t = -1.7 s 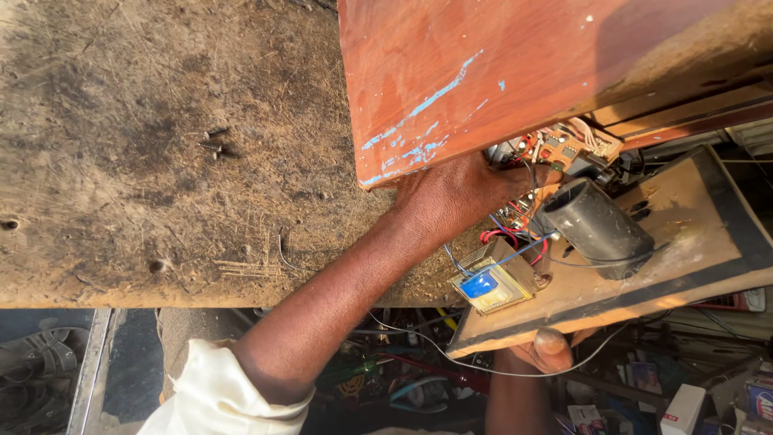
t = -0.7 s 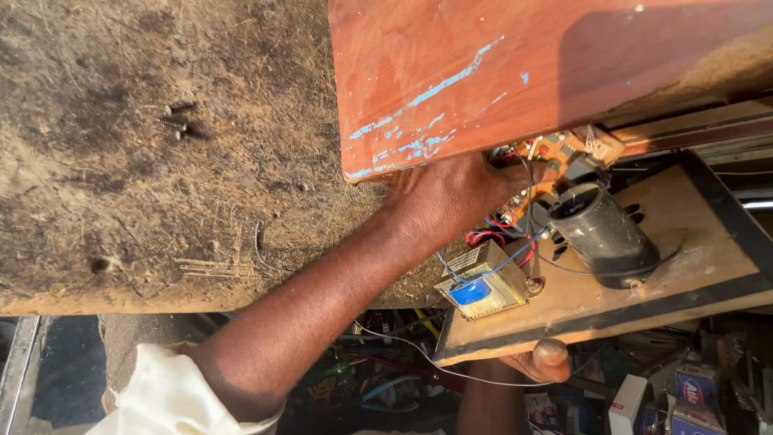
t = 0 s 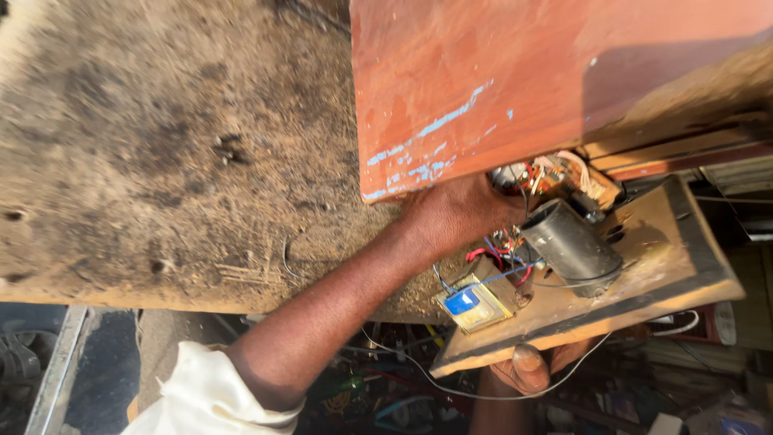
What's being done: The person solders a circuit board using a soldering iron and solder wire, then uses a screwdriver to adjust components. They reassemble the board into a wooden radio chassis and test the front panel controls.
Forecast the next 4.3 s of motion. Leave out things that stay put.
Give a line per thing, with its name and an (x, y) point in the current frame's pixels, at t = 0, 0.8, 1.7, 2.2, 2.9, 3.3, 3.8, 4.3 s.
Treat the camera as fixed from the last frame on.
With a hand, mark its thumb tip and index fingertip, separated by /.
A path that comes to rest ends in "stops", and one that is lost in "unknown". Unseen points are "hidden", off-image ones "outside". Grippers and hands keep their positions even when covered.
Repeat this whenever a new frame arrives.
black radio panel with transformer and port tube: (592, 288) (511, 247) (404, 207) (388, 207) (415, 210) (418, 214) (413, 207) (414, 216)
wired circuit board: (562, 184) (517, 172) (365, 118) (354, 118) (360, 117) (362, 116) (367, 118) (372, 121)
left hand: (535, 202)/(522, 152) (479, 196)/(477, 151) (361, 176)/(366, 147) (347, 166)/(352, 140) (339, 176)/(342, 152) (340, 184)/(340, 154) (335, 177)/(337, 147) (355, 175)/(361, 148)
right hand: (514, 330)/(552, 278) (436, 291)/(583, 255) (311, 256)/(473, 231) (292, 255)/(452, 235) (314, 253)/(485, 234) (319, 258)/(491, 232) (311, 252)/(481, 225) (308, 265)/(485, 229)

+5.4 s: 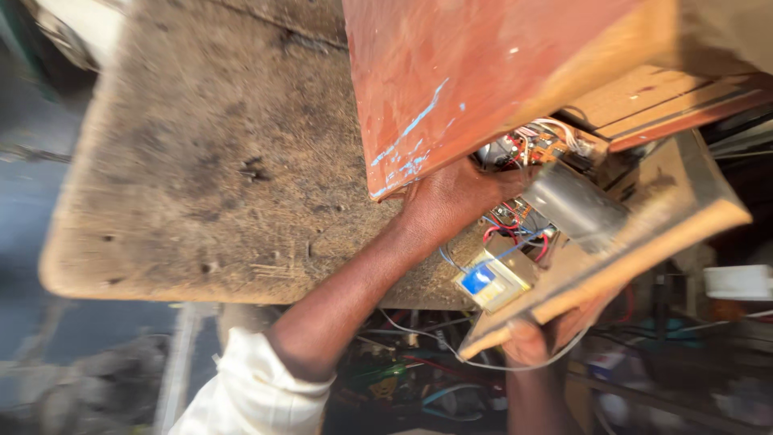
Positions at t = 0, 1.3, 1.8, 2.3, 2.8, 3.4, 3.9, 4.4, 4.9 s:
black radio panel with transformer and port tube: (604, 251) (615, 267) (503, 247) (426, 227) (415, 215) (408, 202) (408, 199) (407, 199) (447, 209)
wired circuit board: (543, 151) (559, 181) (476, 162) (391, 142) (381, 131) hidden hidden hidden (395, 119)
left hand: (528, 169)/(513, 128) (529, 184)/(524, 158) (459, 204)/(446, 178) (385, 202)/(391, 174) (384, 193)/(393, 168) (379, 193)/(387, 169) (380, 190)/(386, 168) (383, 185)/(390, 164) (389, 178)/(386, 149)
right hand: (519, 323)/(618, 262) (533, 322)/(655, 276) (422, 310)/(552, 239) (338, 291)/(480, 237) (320, 278)/(467, 227) (317, 282)/(463, 224) (314, 279)/(466, 220) (316, 277)/(464, 220) (351, 263)/(498, 229)

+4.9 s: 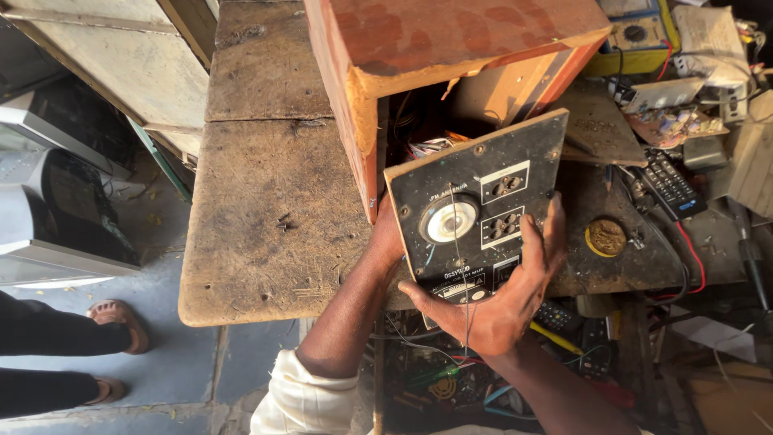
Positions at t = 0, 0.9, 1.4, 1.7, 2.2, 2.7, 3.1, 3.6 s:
black radio panel with transformer and port tube: (475, 215) (443, 222) (377, 196) (348, 208) (382, 242) (389, 284) (399, 294) (524, 363)
wired circuit board: (432, 146) (429, 143) (453, 150) (447, 167) (434, 175) stops
left hand: (440, 200)/(433, 175) (429, 175)/(447, 173) (361, 165)/(399, 163) (373, 184)/(397, 181) (386, 184)/(418, 181) (371, 260)/(380, 215) (337, 302)/(247, 239) (442, 326)/(460, 295)
right hand: (405, 284)/(526, 221) (449, 237)/(520, 170) (412, 225)/(414, 179) (387, 258)/(372, 218) (439, 251)/(487, 162) (429, 211)/(442, 174) (454, 176)/(449, 176) (457, 167)/(465, 170)

